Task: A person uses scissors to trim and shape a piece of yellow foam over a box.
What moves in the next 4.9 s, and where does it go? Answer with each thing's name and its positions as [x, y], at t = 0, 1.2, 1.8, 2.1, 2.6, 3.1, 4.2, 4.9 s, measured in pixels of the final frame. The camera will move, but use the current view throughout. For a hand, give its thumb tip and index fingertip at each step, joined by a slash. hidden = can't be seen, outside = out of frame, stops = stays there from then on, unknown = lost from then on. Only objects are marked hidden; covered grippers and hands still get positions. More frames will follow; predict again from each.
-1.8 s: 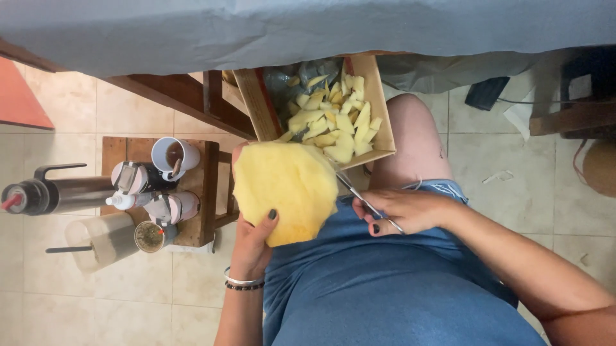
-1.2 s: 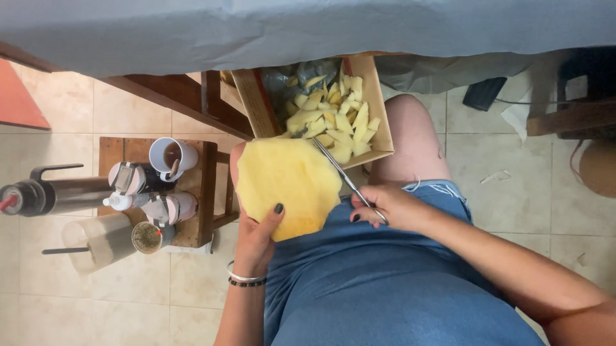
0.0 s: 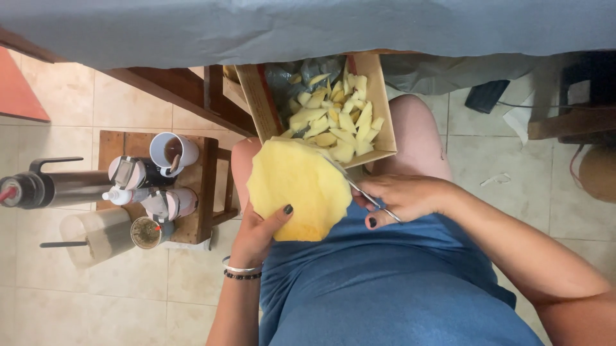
large yellow foam piece: [298, 189] [309, 196] [306, 196] [294, 201] [303, 200] [294, 202] [286, 194] [298, 193]
metal scissors: [355, 186] [356, 178] [363, 177] [365, 177] [355, 180] [366, 175] [363, 181] [355, 175]
left hand: [296, 201]/[281, 175] [303, 203]/[288, 177] [289, 198]/[267, 162] [277, 189]/[275, 156] [294, 177]/[278, 156] [291, 180]/[279, 153] [281, 179]/[275, 150] [293, 175]/[288, 148]
right hand: [365, 228]/[364, 205] [349, 225]/[371, 189] [364, 206]/[378, 200] [365, 222]/[376, 185] [357, 212]/[372, 198] [366, 214]/[378, 190] [373, 226]/[378, 192] [360, 209]/[371, 202]

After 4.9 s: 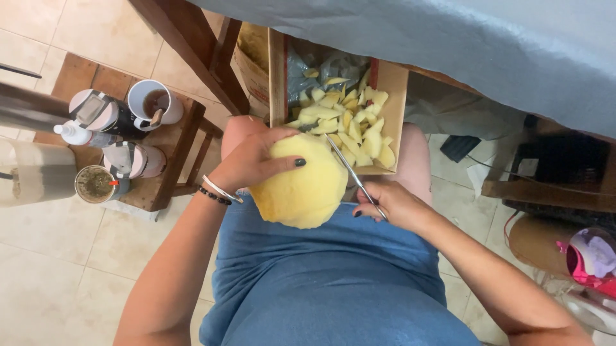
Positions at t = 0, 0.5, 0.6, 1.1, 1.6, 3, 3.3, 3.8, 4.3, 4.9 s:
large yellow foam piece: [300, 181] [308, 183] [306, 183] [300, 182] [312, 192] [311, 157] [292, 160] [344, 186] [320, 197] [309, 188]
metal scissors: [356, 179] [357, 194] [353, 190] [356, 180] [354, 184] [361, 156] [381, 147] [414, 167] [382, 176] [356, 177]
left hand: [302, 161]/[302, 133] [310, 164]/[304, 132] [305, 163]/[298, 134] [294, 157]/[283, 141] [311, 170]/[301, 157] [291, 122]/[280, 120] [278, 159]/[252, 126] [335, 250]/[317, 198] [332, 195]/[317, 144] [320, 170]/[306, 142]
right hand: [353, 213]/[364, 209] [344, 230]/[359, 207] [343, 226]/[358, 210] [351, 216]/[365, 210] [347, 225]/[368, 191] [353, 188]/[367, 187] [378, 184]/[372, 178] [369, 196]/[375, 195] [346, 213]/[350, 189] [348, 210]/[364, 198]

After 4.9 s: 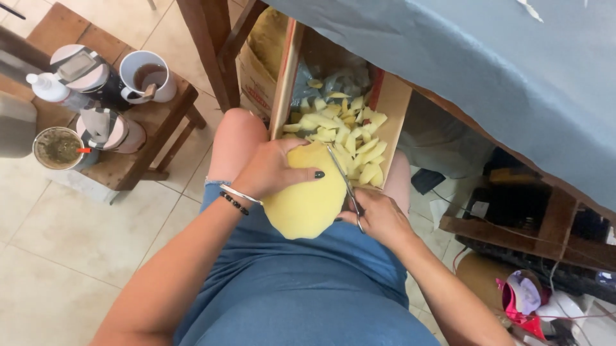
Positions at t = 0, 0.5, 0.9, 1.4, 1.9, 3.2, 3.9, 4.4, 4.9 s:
metal scissors: [348, 187] [361, 185] [348, 191] [345, 193] [362, 188] [361, 198] [350, 189] [357, 201] [356, 184]
left hand: [322, 173]/[310, 145] [316, 173]/[307, 145] [327, 189]/[323, 159] [322, 185]/[320, 160] [317, 184]/[316, 152] [317, 192]/[320, 154] [326, 187]/[326, 157] [324, 182]/[331, 152] [324, 166]/[315, 142]
right hand: [336, 217]/[352, 209] [354, 218]/[368, 208] [338, 228]/[357, 195] [342, 226]/[359, 216] [358, 227]/[369, 221] [353, 239]/[368, 213] [343, 220]/[360, 216] [345, 243]/[360, 212] [347, 210]/[363, 205]

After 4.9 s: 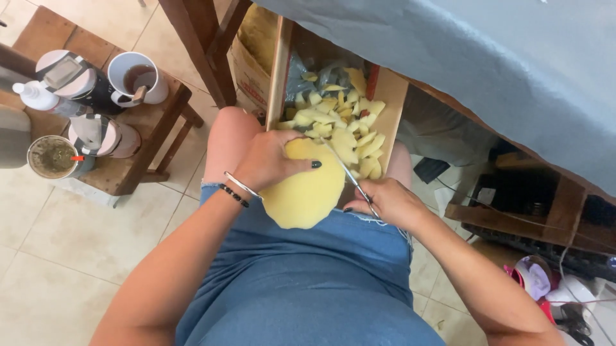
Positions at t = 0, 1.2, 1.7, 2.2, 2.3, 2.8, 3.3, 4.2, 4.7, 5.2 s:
large yellow foam piece: [302, 184] [300, 184] [293, 176] [302, 174] [305, 174] [294, 174] [306, 185] [283, 165] [392, 217] [416, 217]
metal scissors: [353, 181] [346, 177] [363, 160] [352, 172] [351, 175] [363, 172] [346, 179] [373, 151] [432, 202] [460, 226]
left hand: [319, 165]/[309, 140] [316, 159]/[310, 138] [304, 160]/[301, 129] [311, 156]/[305, 126] [313, 155]/[304, 128] [309, 162]/[298, 127] [322, 165]/[315, 144] [288, 151]/[270, 110] [394, 277]/[404, 269] [328, 157]/[335, 136]
right hand: [346, 208]/[362, 202] [346, 208]/[364, 200] [361, 198]/[372, 186] [348, 208]/[358, 190] [341, 205]/[356, 196] [359, 206]/[369, 193] [341, 212]/[359, 198] [374, 197]/[372, 183] [409, 227]/[394, 214] [437, 237]/[429, 216]

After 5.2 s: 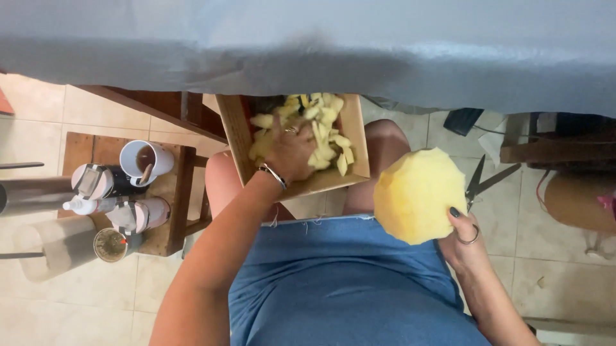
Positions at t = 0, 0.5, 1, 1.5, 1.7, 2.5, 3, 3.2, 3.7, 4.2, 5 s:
large yellow foam piece: [421, 196] [414, 189] [393, 193] [346, 199] [300, 226] [271, 232] [278, 220] [278, 221] [276, 229] [283, 222] [282, 220]
metal scissors: [472, 191] [468, 183] [450, 190] [409, 178] [354, 180] [328, 216] [319, 207] [322, 204] [330, 208] [325, 200] [323, 201]
pile of yellow foam scraps: [303, 131] [302, 131] [297, 126] [289, 135] stops
left hand: [314, 166]/[313, 143] [317, 150]/[299, 142] [298, 169]/[290, 155] [284, 212]/[269, 169] [282, 230]/[245, 166] [284, 224]/[276, 192] [285, 199]/[276, 178] [285, 198]/[275, 178] [283, 210]/[282, 186] [294, 197]/[290, 179] [286, 199]/[278, 179]
right hand: [448, 211]/[436, 190] [442, 203]/[436, 179] [424, 204]/[415, 185] [371, 211]/[369, 191] [324, 232]/[322, 207] [335, 272]/[346, 227] [323, 238]/[337, 222] [328, 237]/[341, 221] [345, 257]/[351, 215] [333, 233]/[345, 211] [327, 238]/[342, 215]

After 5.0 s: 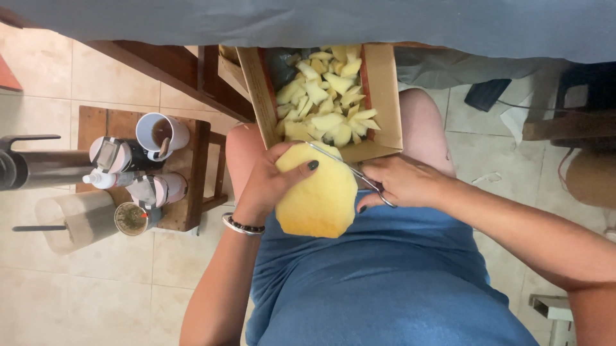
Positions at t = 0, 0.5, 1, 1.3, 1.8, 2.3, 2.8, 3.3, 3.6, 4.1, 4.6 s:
large yellow foam piece: [315, 189] [303, 190] [316, 196] [309, 189] [312, 202] [310, 198] [302, 190] [311, 188] [307, 181] [318, 194] [313, 187]
metal scissors: [353, 171] [369, 164] [355, 168] [358, 162] [357, 173] [355, 171] [367, 167] [352, 171] [356, 162] [360, 170] [356, 161]
left hand: [319, 166]/[309, 147] [315, 163]/[308, 141] [330, 167]/[325, 152] [324, 169]/[320, 147] [323, 177]/[324, 159] [330, 167]/[324, 157] [301, 171]/[298, 143] [309, 163]/[301, 143] [303, 157]/[295, 138] [316, 163]/[312, 145] [306, 158]/[302, 142]
right hand: [358, 209]/[373, 186] [375, 204]/[388, 182] [366, 202]/[379, 178] [372, 198]/[385, 181] [371, 224]/[375, 182] [368, 203]/[383, 184] [383, 213]/[381, 178] [356, 206]/[372, 187] [365, 195]/[381, 180] [363, 218]/[378, 175] [367, 196]/[384, 181]

